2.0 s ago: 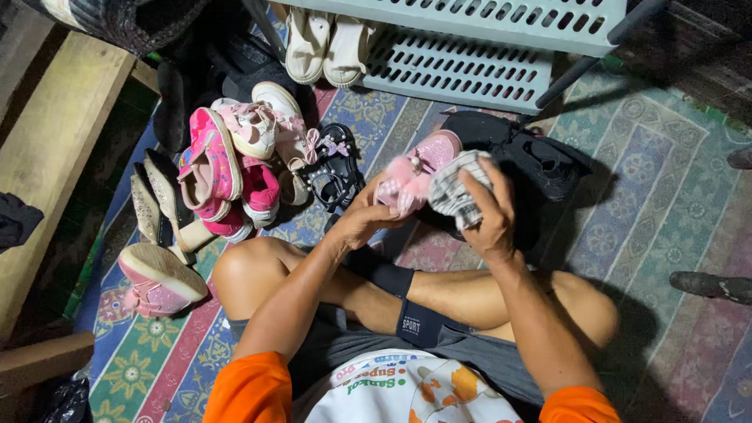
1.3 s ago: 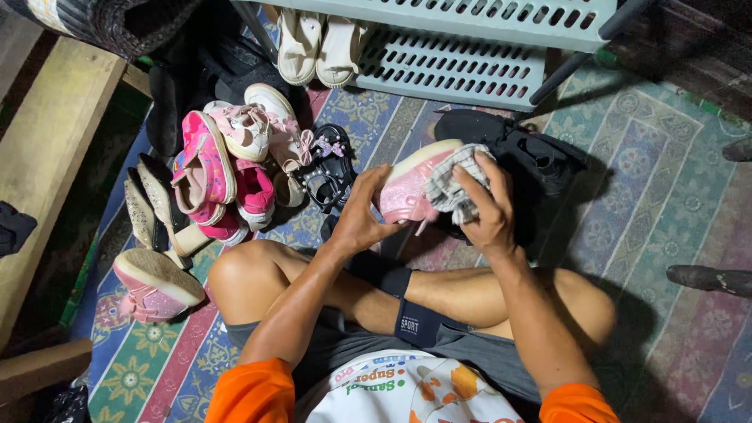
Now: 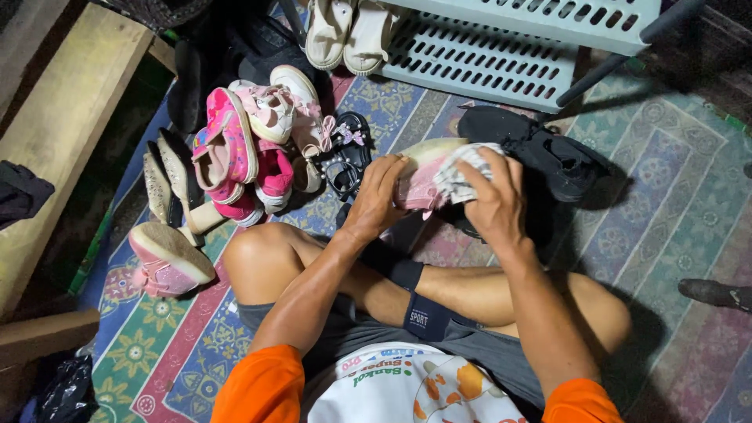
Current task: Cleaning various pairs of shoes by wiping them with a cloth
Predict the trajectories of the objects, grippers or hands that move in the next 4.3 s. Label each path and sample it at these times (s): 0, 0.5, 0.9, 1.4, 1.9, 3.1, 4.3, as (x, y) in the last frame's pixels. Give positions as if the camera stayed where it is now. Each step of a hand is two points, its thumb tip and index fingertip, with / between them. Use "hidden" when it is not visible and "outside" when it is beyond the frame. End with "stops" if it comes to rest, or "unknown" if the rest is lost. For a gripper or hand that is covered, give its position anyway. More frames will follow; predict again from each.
pink child's sneaker with pom-pom: (429, 176) (436, 181) (437, 171) (424, 168) (411, 153) (415, 154) (434, 177)
white checkered cloth: (465, 172) (471, 169) (487, 161) (465, 170) (428, 191) (441, 189) (492, 178)
left hand: (409, 207)/(408, 160) (415, 208)/(412, 163) (418, 200)/(400, 155) (405, 185)/(411, 170) (389, 166)/(407, 169) (402, 169)/(397, 165) (412, 209)/(408, 171)
right hand: (475, 179)/(461, 166) (483, 177)/(470, 161) (489, 174)/(494, 145) (465, 185)/(470, 156) (432, 205)/(427, 180) (429, 216)/(435, 180) (466, 184)/(483, 162)

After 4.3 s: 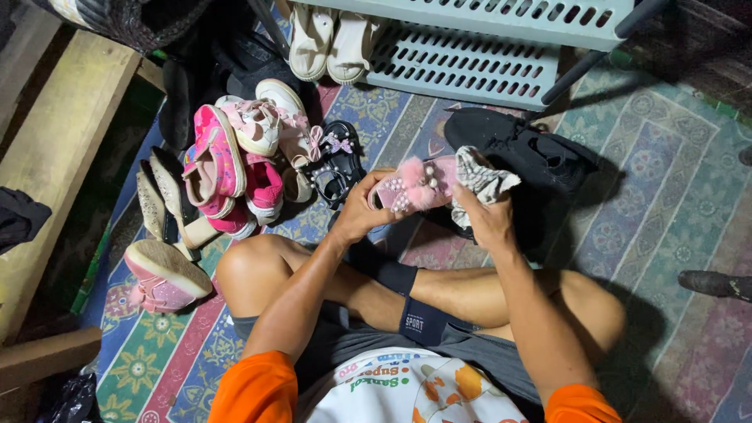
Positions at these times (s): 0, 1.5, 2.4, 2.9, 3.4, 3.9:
pink child's sneaker with pom-pom: (422, 183) (418, 195) (413, 177) (398, 164) (382, 157) (390, 164)
white checkered cloth: (479, 182) (454, 177) (445, 187) (429, 185) (413, 191) (422, 198)
left hand: (402, 217)/(396, 179) (398, 191)/(398, 174) (396, 188)/(385, 162) (397, 188)/(373, 159) (379, 178)/(359, 164) (375, 176)/(385, 170)
right hand: (453, 189)/(470, 167) (459, 188)/(450, 168) (450, 197)/(440, 180) (434, 192)/(423, 175) (419, 198)/(405, 186) (427, 207)/(417, 188)

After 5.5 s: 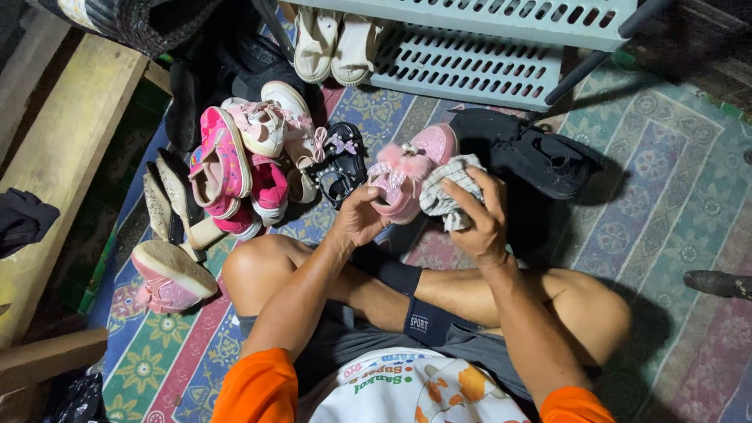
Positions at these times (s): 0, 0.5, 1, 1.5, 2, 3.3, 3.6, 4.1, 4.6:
pink child's sneaker with pom-pom: (410, 172) (418, 172) (428, 179) (429, 188) (429, 188) (417, 184) (414, 186) (412, 191) (413, 185)
white checkered cloth: (450, 190) (471, 178) (475, 176) (473, 171) (466, 172) (434, 189) (436, 188) (446, 190) (424, 206)
left hand: (378, 191)/(394, 175) (384, 200)/(399, 171) (398, 218)/(410, 168) (411, 229)/(413, 174) (416, 227)/(401, 162) (415, 222)/(391, 161) (414, 223)/(390, 163) (413, 224)/(381, 163) (409, 222)/(379, 163)
right hand: (456, 199)/(443, 183) (474, 188)/(466, 169) (477, 181)/(472, 164) (479, 176)/(467, 161) (477, 178)/(460, 166) (439, 200)/(421, 190) (451, 199)/(427, 188) (459, 201)/(433, 192) (437, 215)/(413, 200)

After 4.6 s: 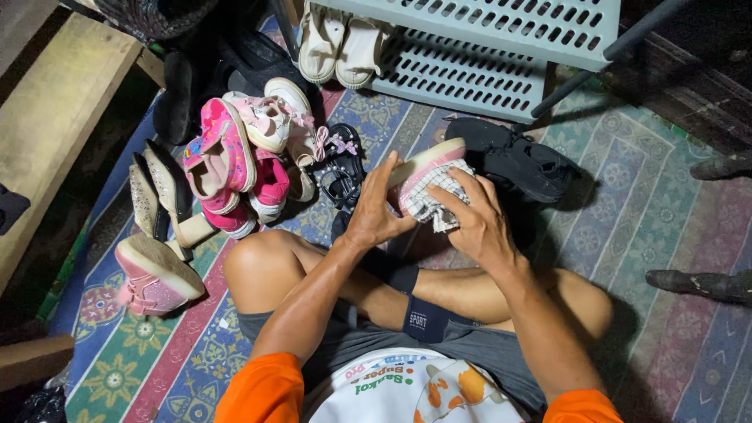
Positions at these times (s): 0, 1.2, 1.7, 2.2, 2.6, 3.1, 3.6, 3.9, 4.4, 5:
pink child's sneaker with pom-pom: (424, 176) (433, 189) stops
white checkered cloth: (436, 196) (473, 176) (463, 186) (464, 187) (449, 195) (457, 185) (443, 191) (461, 182) (454, 188) (455, 189)
left hand: (417, 214)/(394, 154) (424, 218)/(408, 162) (426, 220)/(400, 158) (426, 221)/(412, 171) (427, 220)/(413, 172) (430, 220)/(411, 173) stops
right hand: (447, 205)/(427, 189) (484, 188)/(468, 173) (473, 194)/(457, 178) (474, 195)/(458, 181) (462, 204)/(440, 191) (445, 197)/(451, 179) (435, 200)/(435, 191) (455, 189)/(457, 180) (459, 190)/(450, 180) (440, 196)/(446, 189)

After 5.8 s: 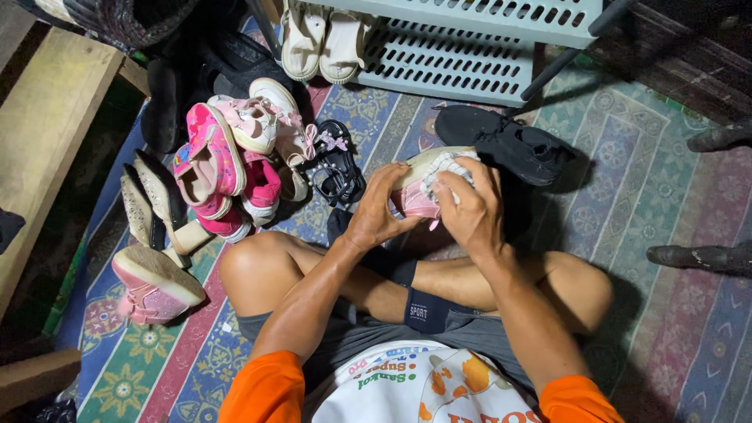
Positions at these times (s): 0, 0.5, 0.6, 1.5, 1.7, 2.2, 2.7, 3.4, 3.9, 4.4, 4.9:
pink child's sneaker with pom-pom: (425, 183) (426, 182) (426, 179) (428, 176) (423, 174) (421, 176) (421, 175) (420, 175) (417, 171) stops
white checkered cloth: (447, 174) (456, 172) (433, 183) (481, 154) (472, 154) (486, 146) (476, 150) (485, 151) (478, 150) (480, 152) (470, 156)
left hand: (424, 215)/(407, 170) (422, 215)/(404, 168) (421, 215)/(405, 169) (418, 209)/(394, 162) (416, 207)/(387, 159) (401, 197)/(384, 163) (393, 186)/(390, 170) (394, 180)/(398, 173) (384, 178)/(393, 180) (383, 178)/(387, 179) (383, 179)/(394, 185)
right hand: (437, 181)/(441, 176) (443, 181)/(449, 171) (417, 202)/(424, 190) (473, 160)/(480, 146) (460, 166)/(467, 151) (475, 157)/(483, 141) (462, 167)/(471, 150) (473, 165)/(480, 148) (461, 167)/(470, 154) (467, 166)/(475, 150) (458, 173)/(467, 157)

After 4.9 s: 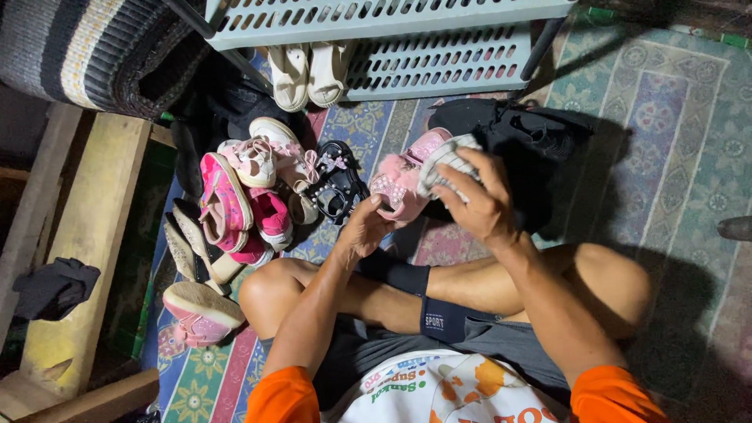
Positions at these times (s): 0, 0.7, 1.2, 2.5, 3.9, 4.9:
pink child's sneaker with pom-pom: (410, 177) (407, 177) (407, 173) (407, 179) (418, 195) (411, 194)
white checkered cloth: (445, 165) (445, 166) (429, 179) (441, 170) (468, 159) (446, 178)
left hand: (377, 196)/(392, 199) (371, 191)/(401, 199) (370, 189)/(404, 200) (371, 186)/(406, 200) (376, 195)/(406, 211) (374, 192)/(401, 206)
right hand: (436, 183)/(442, 166) (433, 185)/(440, 168) (418, 201)/(422, 184) (428, 192)/(433, 175) (459, 171)/(464, 156) (436, 195)/(439, 182)

